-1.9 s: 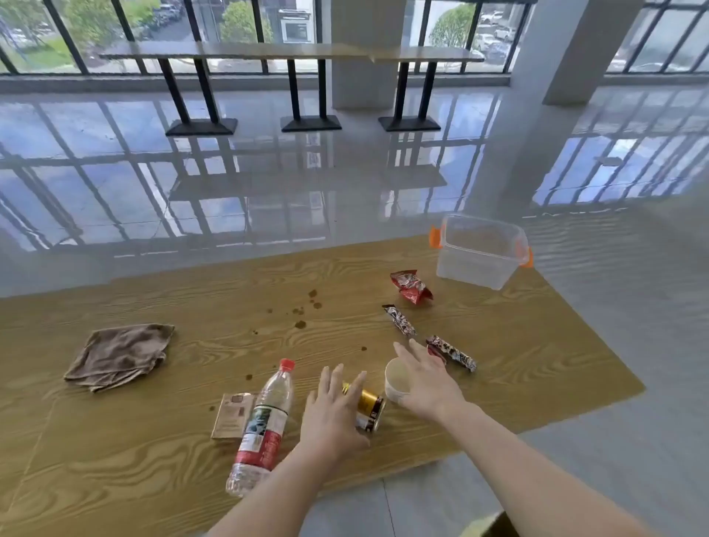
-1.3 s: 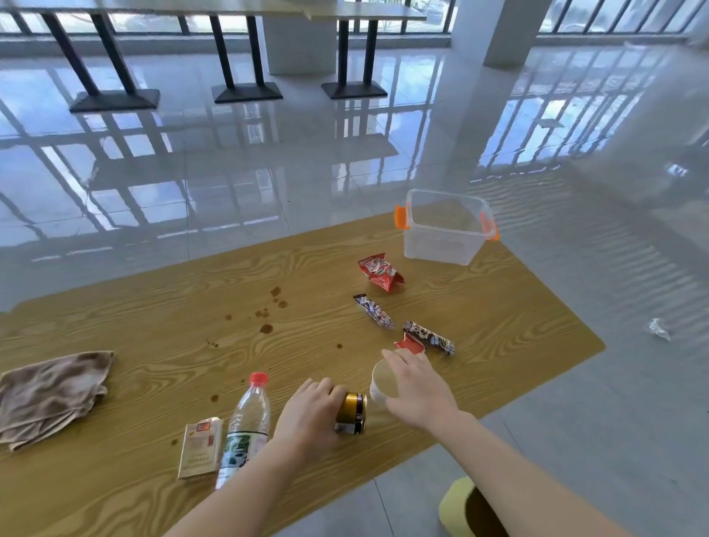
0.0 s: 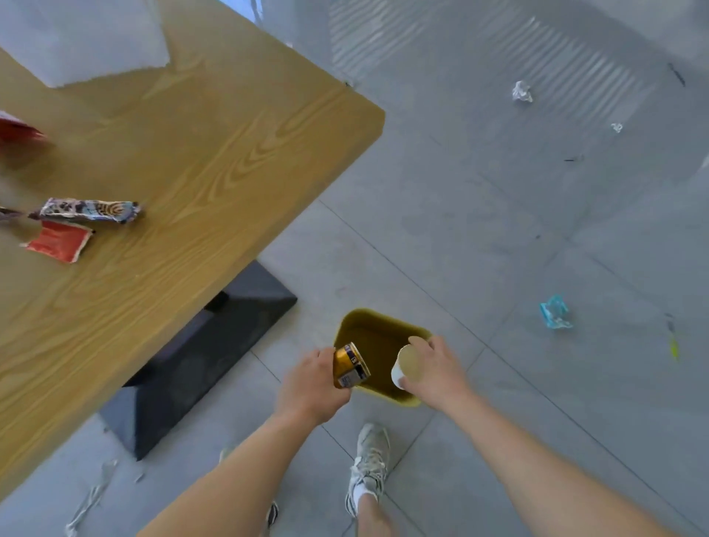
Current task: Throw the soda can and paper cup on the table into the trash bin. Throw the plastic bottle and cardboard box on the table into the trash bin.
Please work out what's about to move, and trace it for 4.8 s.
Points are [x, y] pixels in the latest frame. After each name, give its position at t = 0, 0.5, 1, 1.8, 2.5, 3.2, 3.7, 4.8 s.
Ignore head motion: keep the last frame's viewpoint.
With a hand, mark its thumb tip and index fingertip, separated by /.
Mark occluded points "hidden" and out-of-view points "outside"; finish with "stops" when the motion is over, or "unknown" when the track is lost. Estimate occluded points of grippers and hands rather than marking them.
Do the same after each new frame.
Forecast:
gold soda can: [348, 367] [365, 365] [361, 358] [360, 342] stops
white paper cup: [407, 368] [395, 366] [382, 358] stops
left hand: [353, 385]/[342, 358] [360, 369]/[358, 351] [349, 369]/[349, 356] [358, 357]/[351, 320] [7, 479]/outside outside outside outside
right hand: [398, 373]/[412, 335] [389, 371]/[401, 347] [386, 375]/[392, 358] [381, 346]/[385, 316] [80, 388]/[64, 299] outside outside outside

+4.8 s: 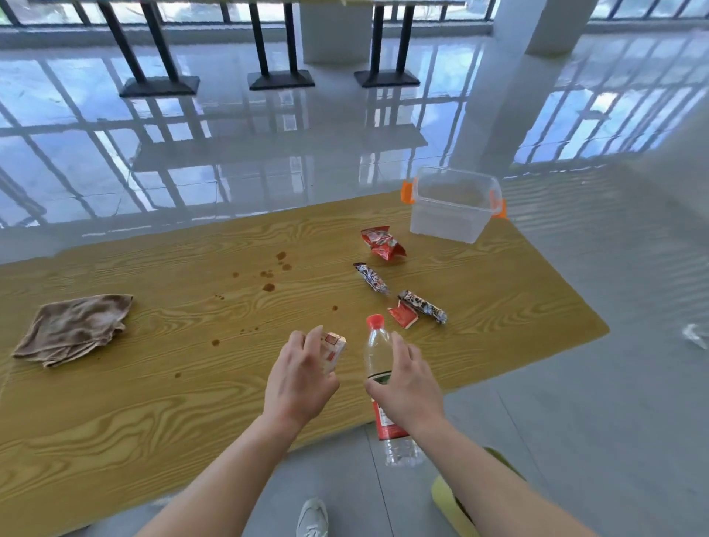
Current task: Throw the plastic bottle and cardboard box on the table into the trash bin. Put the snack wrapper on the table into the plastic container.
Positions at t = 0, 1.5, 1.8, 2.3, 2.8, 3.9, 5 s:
plastic bottle with red cap: [389, 391] [523, 509] [508, 505] [495, 514] [495, 514] hidden hidden
small cardboard box: [330, 351] [496, 498] [485, 506] hidden hidden hidden hidden
left hand: [330, 374]/[319, 327] [487, 498]/[500, 485] [477, 512]/[492, 494] [492, 493]/[498, 471] [541, 492]/[540, 457] [385, 395]/[366, 345] [416, 228]/[404, 205]
right hand: [365, 377]/[397, 329] [515, 505]/[531, 481] [502, 512]/[521, 490] [517, 503]/[531, 489] [560, 491]/[570, 467] [444, 374]/[449, 333] [477, 217]/[486, 205]

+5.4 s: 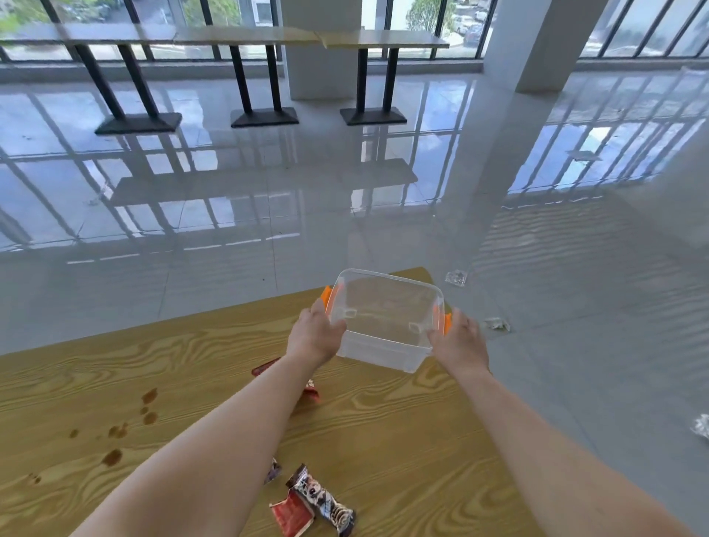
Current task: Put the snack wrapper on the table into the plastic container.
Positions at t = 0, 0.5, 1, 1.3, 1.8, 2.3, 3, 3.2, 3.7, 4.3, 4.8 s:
clear plastic container with orange latches: [385, 319] [379, 315] [252, 414] outside outside outside stops
dark snack bar wrapper: [321, 499] [321, 499] [321, 499] [321, 499] [321, 499] [308, 495] outside outside stops
small red snack packet: [291, 514] [291, 514] [291, 514] [291, 514] [291, 514] [291, 514] hidden hidden hidden [256, 502] outside
left hand: [341, 320]/[326, 307] [331, 319]/[320, 308] [171, 464]/[146, 435] outside outside outside outside outside outside outside outside
right hand: [426, 325]/[453, 316] [428, 327]/[433, 325] [321, 391]/[331, 388] outside/[261, 506] outside [306, 515]/[318, 489] outside outside [290, 507]/[301, 499] [255, 491]/[255, 488] outside

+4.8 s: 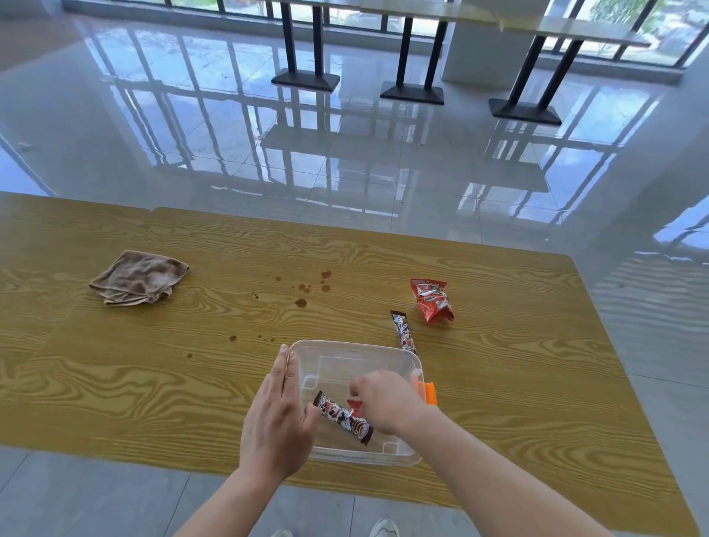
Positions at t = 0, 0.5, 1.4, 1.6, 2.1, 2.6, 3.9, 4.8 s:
dark snack bar wrapper: [403, 332] [402, 332] [381, 316] [347, 375] [347, 385] [353, 385] stops
red crumpled snack bag: [432, 300] [432, 300] [432, 300] [432, 300] [432, 300] [428, 298] [374, 363] [334, 402]
right hand: [370, 398]/[359, 395] [401, 317]/[399, 317] [395, 331]/[392, 328] [366, 365]/[366, 375] [360, 369]/[352, 367] [425, 303]/[440, 293] [371, 390]/[362, 347] [355, 404]/[336, 372]

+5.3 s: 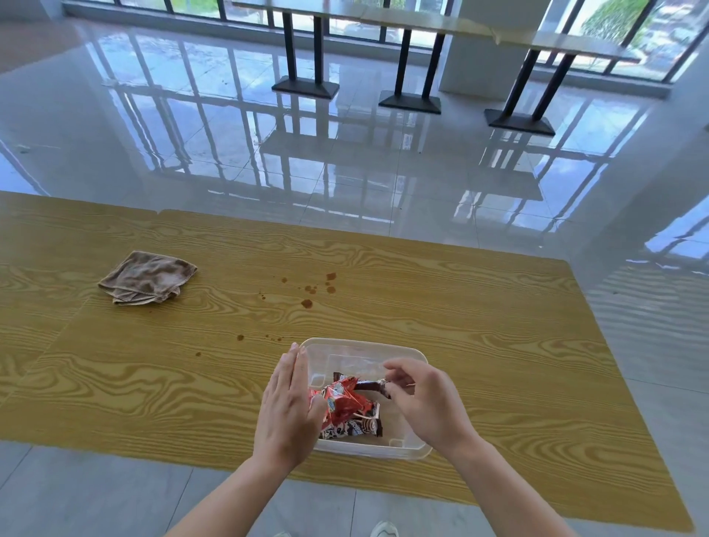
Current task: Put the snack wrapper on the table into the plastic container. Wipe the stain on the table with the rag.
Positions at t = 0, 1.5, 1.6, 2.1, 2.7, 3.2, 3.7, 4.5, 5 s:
clear plastic container with orange latches: [364, 397] [461, 333] [469, 326] [500, 294] stops
left hand: [317, 391]/[300, 347] [416, 305]/[417, 307] [426, 298]/[428, 300] [461, 267]/[458, 265] [464, 268]/[455, 260] [464, 267]/[455, 249] [422, 277]/[412, 248] [240, 309]/[224, 274] [151, 313]/[134, 284]
right hand: [390, 387]/[382, 366] [523, 327]/[524, 337] [531, 321]/[533, 331] [557, 288]/[560, 301] [555, 288]/[556, 291] [538, 288]/[550, 279] [485, 289]/[492, 280] [331, 302]/[343, 274] [238, 298]/[250, 272]

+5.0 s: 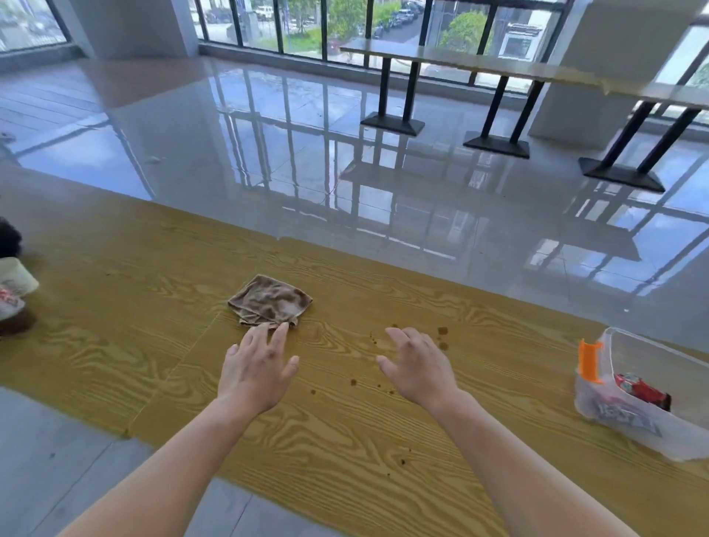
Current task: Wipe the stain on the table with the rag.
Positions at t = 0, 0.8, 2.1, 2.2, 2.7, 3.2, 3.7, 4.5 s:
brown rag: [269, 301] [274, 306] [356, 455] [351, 462] [406, 478] [447, 495] [454, 484] [435, 421]
left hand: [297, 352]/[281, 319] [243, 358]/[242, 330] [263, 379]/[266, 354] [279, 385]/[277, 356] [290, 398]/[290, 364] [299, 394]/[295, 362] stops
right hand: [379, 353]/[389, 325] [262, 308]/[267, 287] [307, 469]/[325, 432] [307, 480]/[320, 443] [351, 468]/[388, 438] [391, 494]/[422, 456] [399, 481]/[430, 448] [386, 408]/[414, 385]

